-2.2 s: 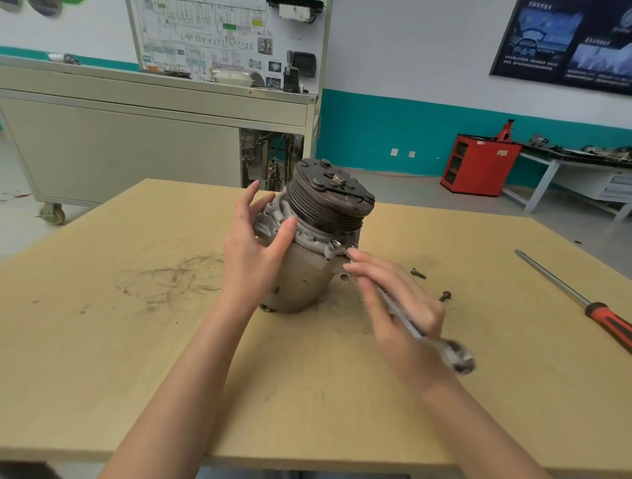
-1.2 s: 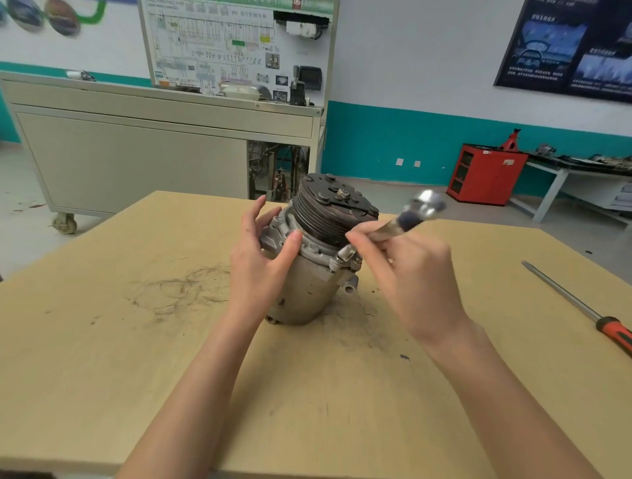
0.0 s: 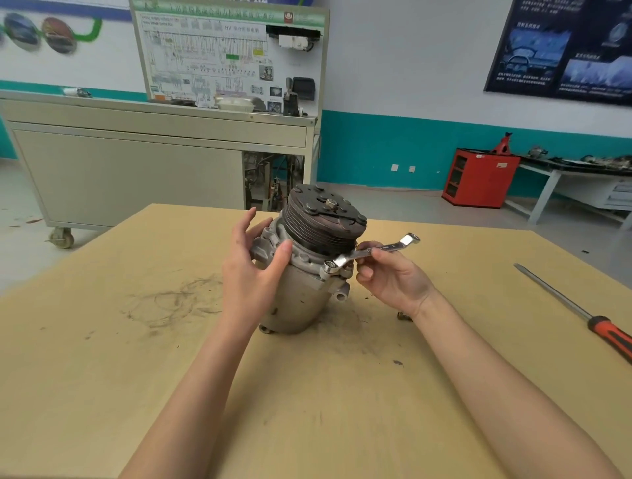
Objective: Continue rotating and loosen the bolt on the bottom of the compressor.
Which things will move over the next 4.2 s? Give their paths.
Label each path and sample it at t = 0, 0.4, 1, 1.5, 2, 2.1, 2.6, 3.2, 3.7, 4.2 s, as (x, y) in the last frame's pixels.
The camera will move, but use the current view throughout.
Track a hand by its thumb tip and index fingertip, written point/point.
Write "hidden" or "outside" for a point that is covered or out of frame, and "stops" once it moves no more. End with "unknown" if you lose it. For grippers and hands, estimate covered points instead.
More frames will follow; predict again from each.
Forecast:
silver double-ended ring wrench: (369, 252) (398, 224) (310, 309) (381, 255) (416, 223) (406, 227) (291, 298) (384, 259) (329, 310) (403, 291)
left hand: (286, 243)/(257, 210) (286, 242)/(257, 209) (288, 243)/(258, 210) (285, 243)/(258, 210) (285, 242)/(258, 210) (286, 243)/(258, 210) (287, 240)/(259, 210) (286, 242)/(261, 220) stops
right hand: (370, 249)/(357, 246) (363, 221)/(357, 234) (307, 272)/(323, 273) (370, 252)/(365, 240) (402, 213)/(387, 225) (370, 226)/(363, 234) (303, 272)/(319, 276) (382, 252)/(367, 255) (313, 283)/(332, 276) (378, 283)/(366, 272)

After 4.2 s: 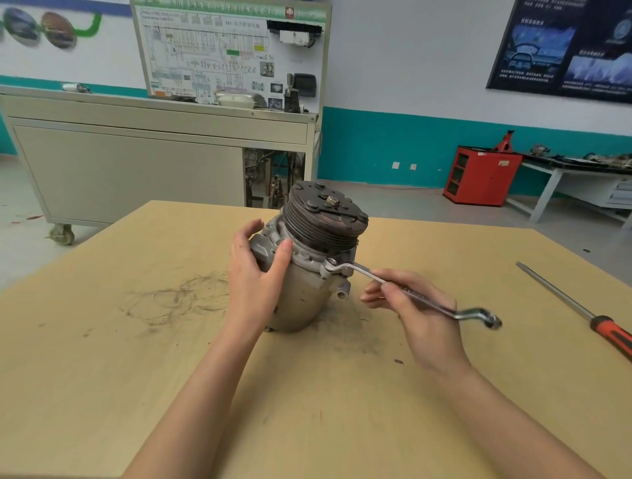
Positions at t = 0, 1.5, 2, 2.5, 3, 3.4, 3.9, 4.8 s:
silver double-ended ring wrench: (405, 290) (409, 278) (426, 253) (297, 298) (281, 298) (259, 262) (401, 298) (406, 216)
right hand: (380, 282)/(368, 271) (399, 267)/(378, 270) (414, 232)/(387, 224) (295, 267)/(308, 257) (294, 265)/(300, 262) (293, 258)/(287, 258) (378, 283)/(367, 265) (374, 207)/(368, 236)

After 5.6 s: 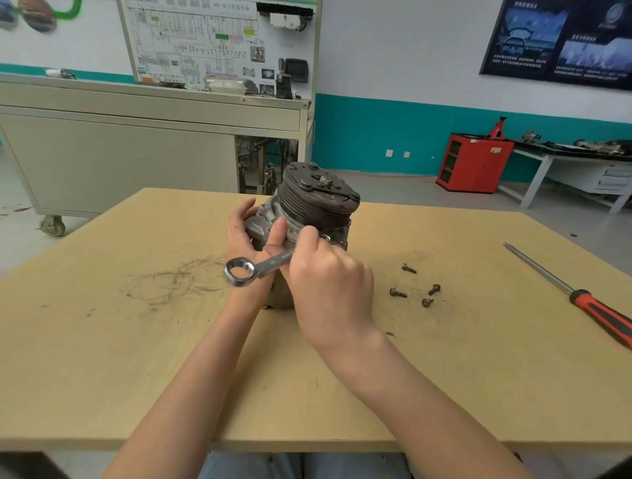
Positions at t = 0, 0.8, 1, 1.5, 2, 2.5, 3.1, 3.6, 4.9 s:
silver double-ended ring wrench: (276, 261) (370, 228) (365, 222) (357, 202) (280, 261) (397, 247) (405, 200) (339, 230) (372, 231)
right hand: (290, 226)/(305, 257) (362, 224)/(357, 219) (360, 217)/(347, 217) (334, 197)/(344, 227) (294, 234)/(308, 253) (376, 238)/(364, 234) (400, 186)/(372, 201) (314, 216)/(340, 240) (367, 226)/(359, 224)

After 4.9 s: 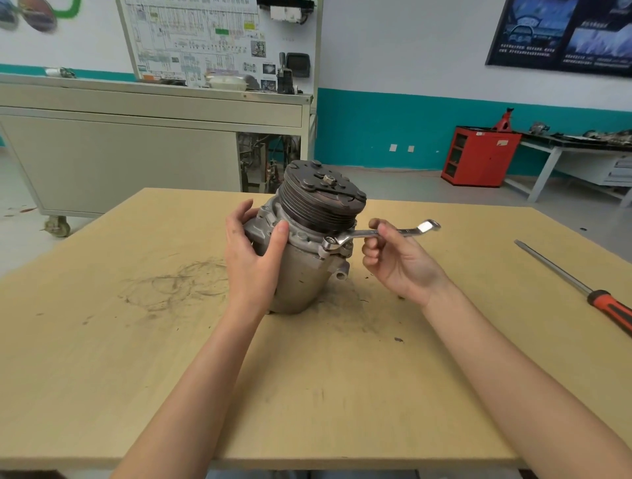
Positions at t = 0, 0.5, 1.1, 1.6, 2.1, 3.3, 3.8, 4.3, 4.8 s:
silver double-ended ring wrench: (379, 233) (429, 202) (308, 293) (346, 297) (398, 248) (325, 292) (328, 291) (291, 274) (379, 305)
right hand: (374, 228)/(365, 225) (415, 177)/(395, 208) (307, 257)/(329, 264) (314, 260)/(341, 264) (381, 240)/(372, 238) (304, 255)/(321, 246) (310, 252)/(323, 246) (299, 240)/(313, 258) (340, 263)/(333, 259)

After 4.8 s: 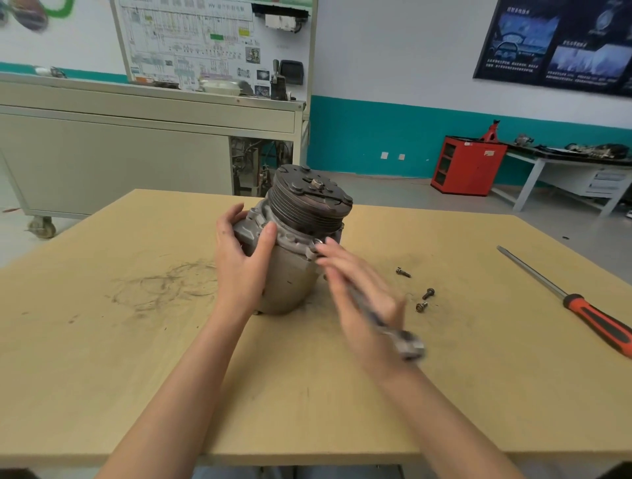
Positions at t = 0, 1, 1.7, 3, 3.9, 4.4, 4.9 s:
silver double-ended ring wrench: (363, 303) (380, 241) (393, 253) (387, 254) (381, 231) (316, 292) (358, 289)
right hand: (326, 262)/(320, 259) (342, 232)/(340, 228) (372, 233)/(355, 238) (362, 246)/(359, 236) (335, 219)/(336, 235) (296, 255)/(325, 258) (326, 257)/(331, 254)

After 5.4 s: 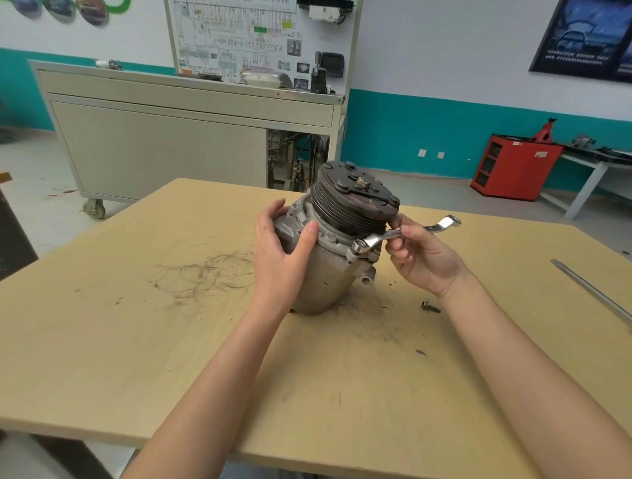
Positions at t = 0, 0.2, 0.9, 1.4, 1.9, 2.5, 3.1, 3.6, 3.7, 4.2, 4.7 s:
silver double-ended ring wrench: (405, 231) (429, 228) (392, 301) (420, 231) (399, 285) (423, 245) (391, 303) (406, 311) (443, 285) (472, 216) (366, 242)
right hand: (401, 232)/(385, 221) (409, 210)/(402, 220) (358, 256)/(363, 270) (414, 203)/(396, 221) (352, 253)/(368, 255) (400, 227)/(393, 234) (349, 261)/(369, 255) (373, 262)/(365, 261) (400, 251)/(380, 252) (463, 172)/(421, 211) (341, 239)/(364, 247)

